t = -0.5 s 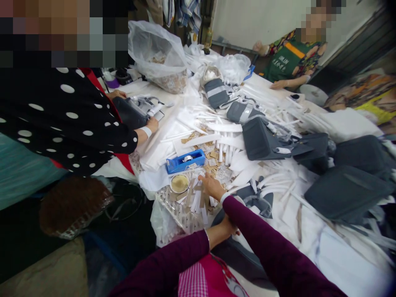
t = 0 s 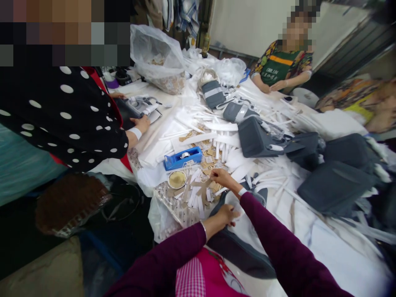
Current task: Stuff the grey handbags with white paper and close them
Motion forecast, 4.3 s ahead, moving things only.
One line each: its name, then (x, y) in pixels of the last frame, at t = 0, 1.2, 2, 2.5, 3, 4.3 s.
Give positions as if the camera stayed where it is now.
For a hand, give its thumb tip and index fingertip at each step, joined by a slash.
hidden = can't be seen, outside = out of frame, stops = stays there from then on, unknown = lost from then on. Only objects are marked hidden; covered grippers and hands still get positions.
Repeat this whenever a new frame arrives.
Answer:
grey handbag with wrapped straps: (241, 233) (249, 237) (248, 236) (250, 241) (249, 241) (249, 238)
small brown cardboard strip: (205, 185) (249, 220) (249, 220) (242, 210) (242, 212) hidden
left hand: (244, 215)/(240, 216) (251, 217)/(242, 214) (249, 216)/(242, 214) (249, 217)/(244, 215) (253, 217)/(247, 217) (240, 218)/(239, 214)
right hand: (213, 180)/(211, 180) (248, 221)/(249, 219) (252, 226)/(252, 218) (248, 212)/(244, 214) (246, 212)/(244, 208) (244, 213)/(239, 215)

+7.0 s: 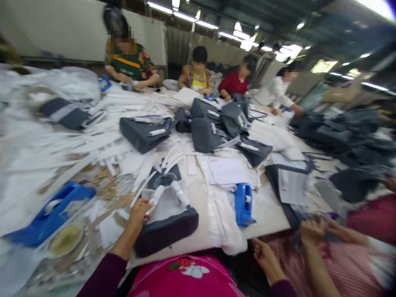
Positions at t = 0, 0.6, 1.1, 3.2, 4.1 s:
left hand: (155, 202)/(150, 203) (152, 204)/(144, 198) (151, 207)/(151, 206) (148, 217)/(146, 210) (143, 182)/(147, 177)
right hand: (251, 234)/(258, 240) (147, 202)/(149, 205) (159, 207)/(160, 208) (196, 206)/(194, 208) (175, 169)/(164, 161)

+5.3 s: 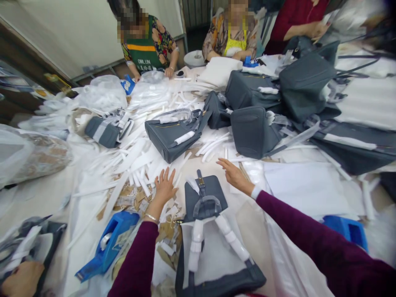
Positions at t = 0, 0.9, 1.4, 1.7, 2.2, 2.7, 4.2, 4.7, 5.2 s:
grey handbag with wrapped straps: (213, 247) (216, 256) (225, 269) (222, 257) (221, 260) (220, 266) outside stops
thin white string: hidden hidden hidden hidden hidden (137, 243) outside outside outside
left hand: (175, 187)/(174, 171) (230, 276)/(230, 260) (186, 260)/(192, 250) (166, 234)/(172, 227) (165, 228)/(164, 229) (144, 245)/(143, 245) outside outside outside
right hand: (229, 174)/(217, 163) (249, 267)/(248, 272) (251, 257)/(248, 257) (249, 252)/(248, 255) (252, 255)/(248, 254) (254, 257)/(250, 257) outside/(205, 276) outside outside

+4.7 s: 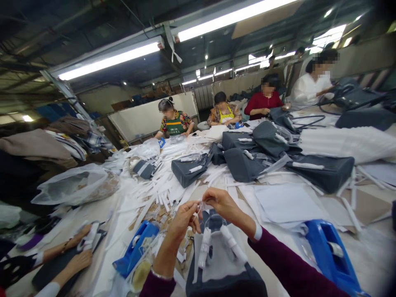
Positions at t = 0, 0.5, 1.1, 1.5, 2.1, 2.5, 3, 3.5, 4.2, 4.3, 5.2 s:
grey handbag with wrapped straps: (222, 262) (222, 262) (222, 262) (222, 262) (222, 262) (229, 250) (225, 252) (228, 251) (234, 244) stops
thin white string: (201, 204) (205, 203) (192, 200) (205, 198) (213, 202) (217, 208) (220, 214) (223, 214) (224, 216) (224, 217) (223, 214)
brown cardboard tag: hidden hidden hidden hidden hidden hidden hidden hidden (226, 205) (226, 207) (225, 216)
left hand: (199, 204)/(204, 206) (207, 205)/(206, 210) (187, 193)/(185, 196) (208, 196)/(204, 198) (207, 190)/(203, 191) (218, 210)/(218, 212) (224, 221)/(225, 217) (221, 222)/(223, 220) (222, 214)/(219, 211) (222, 214)/(218, 211) (221, 216)/(222, 212)
right hand: (208, 201)/(205, 204) (209, 199)/(204, 201) (214, 221)/(209, 226) (212, 215)/(211, 187) (218, 204)/(218, 207) (227, 194)/(228, 198) (224, 216)/(224, 218) (223, 207)/(224, 209) (227, 206)/(228, 209) (227, 206)/(228, 209) (227, 215)/(224, 215)

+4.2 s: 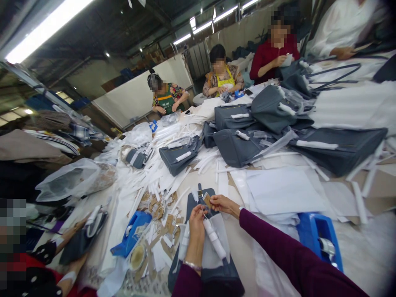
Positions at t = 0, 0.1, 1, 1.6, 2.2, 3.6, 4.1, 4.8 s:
grey handbag with wrapped straps: (206, 250) (206, 250) (207, 249) (210, 250) (208, 253) (196, 252) (196, 261) (197, 255)
brown cardboard tag: (209, 200) (209, 202) (207, 211) (217, 208) (228, 216) hidden hidden hidden
left hand: (202, 211)/(200, 207) (202, 211)/(199, 207) (201, 213)/(202, 209) (207, 211)/(215, 208) (205, 208)/(210, 204) (172, 252)/(196, 248) (181, 277)/(183, 266) (184, 273)/(184, 275)
right hand: (209, 202)/(211, 204) (209, 202)/(211, 204) (209, 210)/(207, 210) (218, 210)/(221, 214) (229, 216)/(230, 219) (187, 268)/(176, 254) (226, 252)/(231, 235) (232, 263)/(229, 252)

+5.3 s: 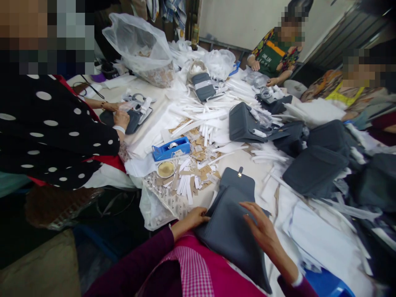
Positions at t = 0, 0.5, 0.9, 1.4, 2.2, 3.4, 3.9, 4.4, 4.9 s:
grey handbag with wrapped straps: (235, 227) (237, 231) (238, 231) (236, 231) (234, 221) (242, 224) (250, 230) (264, 235) (258, 226)
right hand: (249, 218)/(243, 207) (221, 197)/(210, 194) (221, 201)/(216, 198) (215, 201)/(212, 200) (203, 226)/(202, 222) (283, 255)/(282, 244) (259, 241)/(271, 225) (293, 250)/(282, 234) (266, 255)/(268, 248)

